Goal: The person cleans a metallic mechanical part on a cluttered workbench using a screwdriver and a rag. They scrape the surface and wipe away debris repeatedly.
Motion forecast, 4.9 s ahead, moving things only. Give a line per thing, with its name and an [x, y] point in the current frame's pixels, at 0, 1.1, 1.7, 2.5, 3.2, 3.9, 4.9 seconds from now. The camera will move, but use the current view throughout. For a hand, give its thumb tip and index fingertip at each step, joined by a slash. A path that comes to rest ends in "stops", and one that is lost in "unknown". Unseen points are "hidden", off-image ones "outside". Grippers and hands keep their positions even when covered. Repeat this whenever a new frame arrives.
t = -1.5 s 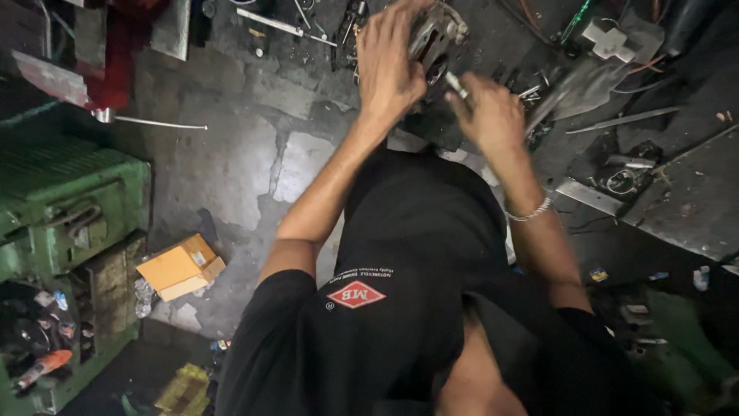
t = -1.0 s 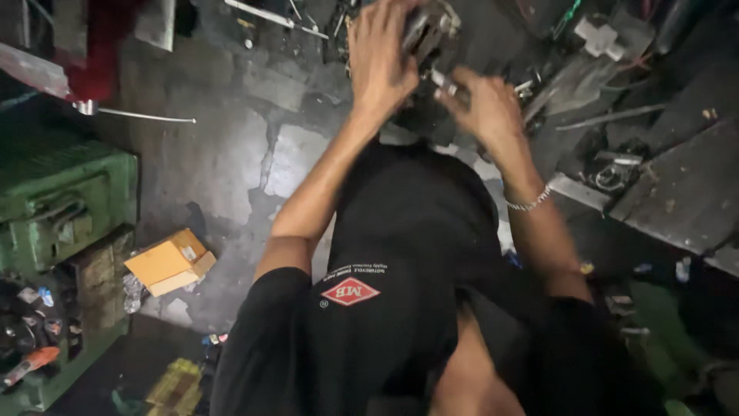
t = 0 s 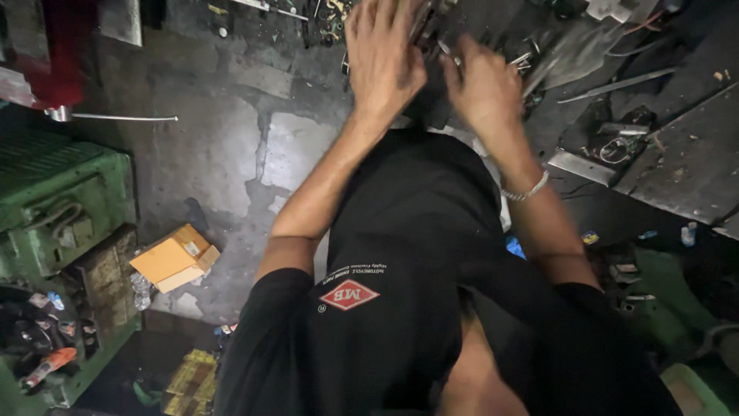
metal engine cylinder head: [425, 23] [438, 45] [424, 31] [417, 16] stops
wooden-handled scraping tool: [450, 54] [451, 64] [456, 64] [440, 55] [437, 72] [426, 62] [442, 62]
left hand: [412, 56]/outside [430, 58]/[444, 8] [409, 51]/outside [392, 44]/outside [390, 43]/outside [395, 43]/outside [394, 45]/outside
right hand: [443, 62]/[455, 52] [460, 79]/[463, 52] [445, 75]/[462, 55] [429, 68]/[440, 51] [431, 74]/[438, 57] [434, 78]/[437, 58] [430, 73]/[442, 54]

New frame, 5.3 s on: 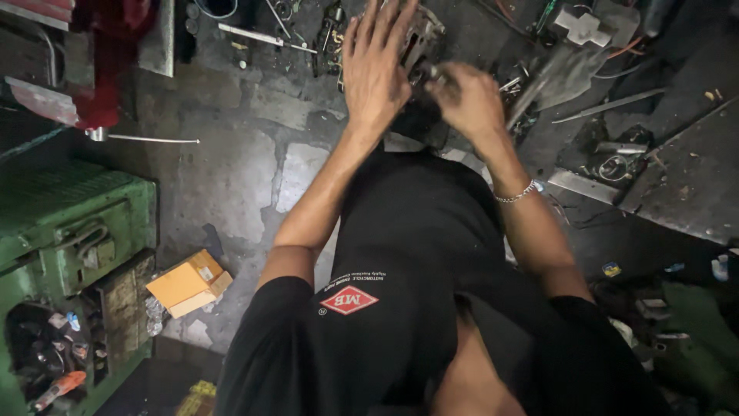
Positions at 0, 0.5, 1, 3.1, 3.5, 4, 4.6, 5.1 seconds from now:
metal engine cylinder head: [416, 46] [412, 52] [406, 49] [429, 68] stops
wooden-handled scraping tool: [443, 79] [475, 128] [504, 122] outside hidden hidden hidden hidden
green-handled screwdriver: [544, 16] [544, 16] [544, 16] hidden outside [515, 45] [477, 50] [489, 74]
left hand: [390, 68]/outside [383, 65]/outside [394, 92]/[371, 51] [420, 120]/[404, 55] [421, 122]/[402, 57] stops
right hand: [427, 97]/[432, 82] [470, 132]/[448, 126] [495, 80]/[493, 79] outside outside [510, 50]/[513, 10] [481, 35]/[484, 41] [541, 61]/[534, 84]

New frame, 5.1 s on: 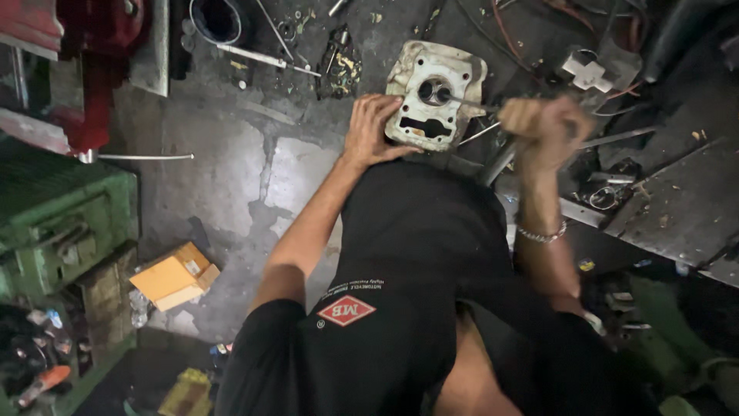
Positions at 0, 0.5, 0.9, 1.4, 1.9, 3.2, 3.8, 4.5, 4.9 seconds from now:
metal engine cylinder head: [434, 97] [449, 104] [456, 107] [470, 107] [470, 107] [469, 106] [469, 107] stops
green-handled screwdriver: [494, 110] [471, 137] [479, 153] [495, 156] [502, 157] [513, 76] [514, 147] [531, 130] [508, 138]
left hand: [427, 148]/[407, 91] [450, 49]/[447, 35] [476, 43]/[472, 35] [450, 48]/[448, 41] [460, 49]/[453, 48] [477, 36]/[460, 56] [472, 40]/[455, 57] [469, 34]/[444, 59] [460, 46]/[441, 68]
right hand: [548, 110]/[538, 125] [474, 178]/[474, 186] [494, 214]/[490, 212] [507, 210]/[499, 210] [527, 207]/[514, 208] outside/[563, 46] [575, 191]/[552, 197] [621, 151]/[569, 162] [567, 180]/[539, 183]

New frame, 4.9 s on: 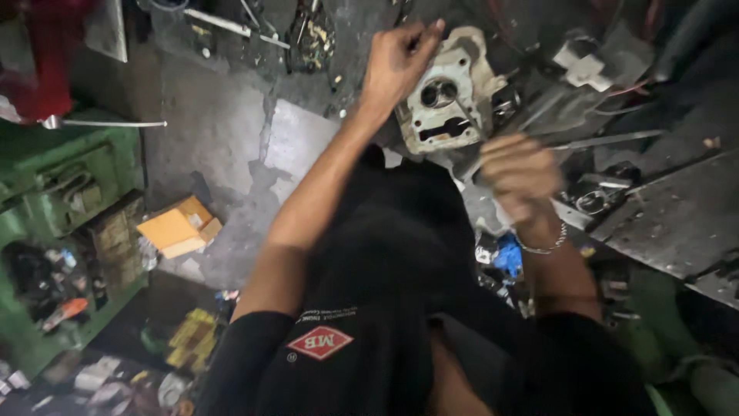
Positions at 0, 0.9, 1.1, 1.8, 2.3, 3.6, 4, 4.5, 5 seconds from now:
metal engine cylinder head: [448, 95] [455, 101] [452, 103] [460, 128] [492, 132] [413, 51] [422, 58] [429, 63] [422, 61]
green-handled screwdriver: [482, 136] [499, 104] [493, 89] [474, 33] [516, 106] [435, 73] [497, 30] [507, 76] [469, 91]
left hand: [446, 20]/[426, 44] [449, 50]/[435, 66] [450, 57]/[438, 67] [471, 94]/[469, 76] [529, 56]/[519, 71] [359, 32]/[342, 14] [395, 17]/outside [398, 35]/[398, 0] [376, 21]/outside
right hand: [533, 194]/[513, 187] [574, 92]/[568, 127] [473, 106]/[495, 120] [429, 97]/[434, 100] [525, 101]/[523, 95] [493, 98]/[487, 100] outside/[580, 12] [607, 76]/[574, 100] [545, 115]/[525, 122]

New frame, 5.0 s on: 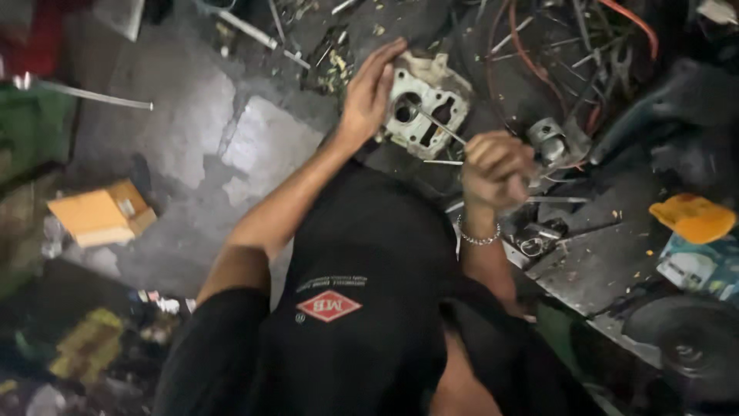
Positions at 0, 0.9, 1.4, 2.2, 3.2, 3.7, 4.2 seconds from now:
metal engine cylinder head: [424, 107] [428, 110] [429, 112] [432, 123] [443, 126] [441, 138] [447, 126]
green-handled screwdriver: [462, 142] [455, 139] [454, 138] [509, 193] [441, 160] [417, 187] [443, 173]
left hand: [392, 65]/[402, 45] [401, 73]/[413, 50] [399, 80]/[409, 55] [437, 58]/[447, 32] [427, 102]/[423, 72] [423, 120]/[415, 114] [437, 92]/[431, 80]
right hand: [520, 175]/[501, 175] [489, 188]/[478, 182] [522, 159]/[497, 166] [589, 251]/[553, 246] [469, 251]/[435, 228] [386, 245]/[398, 244] [458, 251]/[438, 238]

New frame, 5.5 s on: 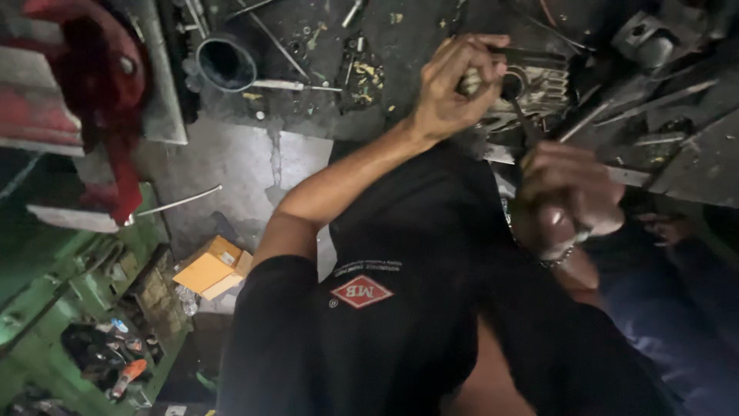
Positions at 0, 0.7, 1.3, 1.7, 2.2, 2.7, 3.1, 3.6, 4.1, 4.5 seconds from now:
metal engine cylinder head: [517, 90] [515, 85] [513, 77] [514, 83] [514, 85] [510, 88] [511, 90] [511, 100] [508, 88] [502, 76]
green-handled screwdriver: [531, 136] [551, 142] [518, 136] [620, 243] [550, 121] [545, 135] [554, 138] [524, 142] [539, 149] [605, 203]
left hand: [497, 66]/[485, 75] [495, 56]/[489, 57] [486, 45]/[486, 37] [485, 51]/[487, 46] [480, 55]/[482, 52] [471, 84]/[464, 86] [472, 90]/[463, 91] [470, 99]/[463, 100] [469, 72]/[457, 75] [465, 53]/[452, 54]
right hand: [546, 210]/[528, 215] [626, 237]/[598, 189] [529, 236]/[502, 204] [686, 366]/[630, 308] [650, 226]/[587, 188] [672, 238]/[592, 201] [693, 239]/[600, 206] [626, 222]/[560, 200] [641, 265]/[605, 245] [730, 320]/[655, 283]

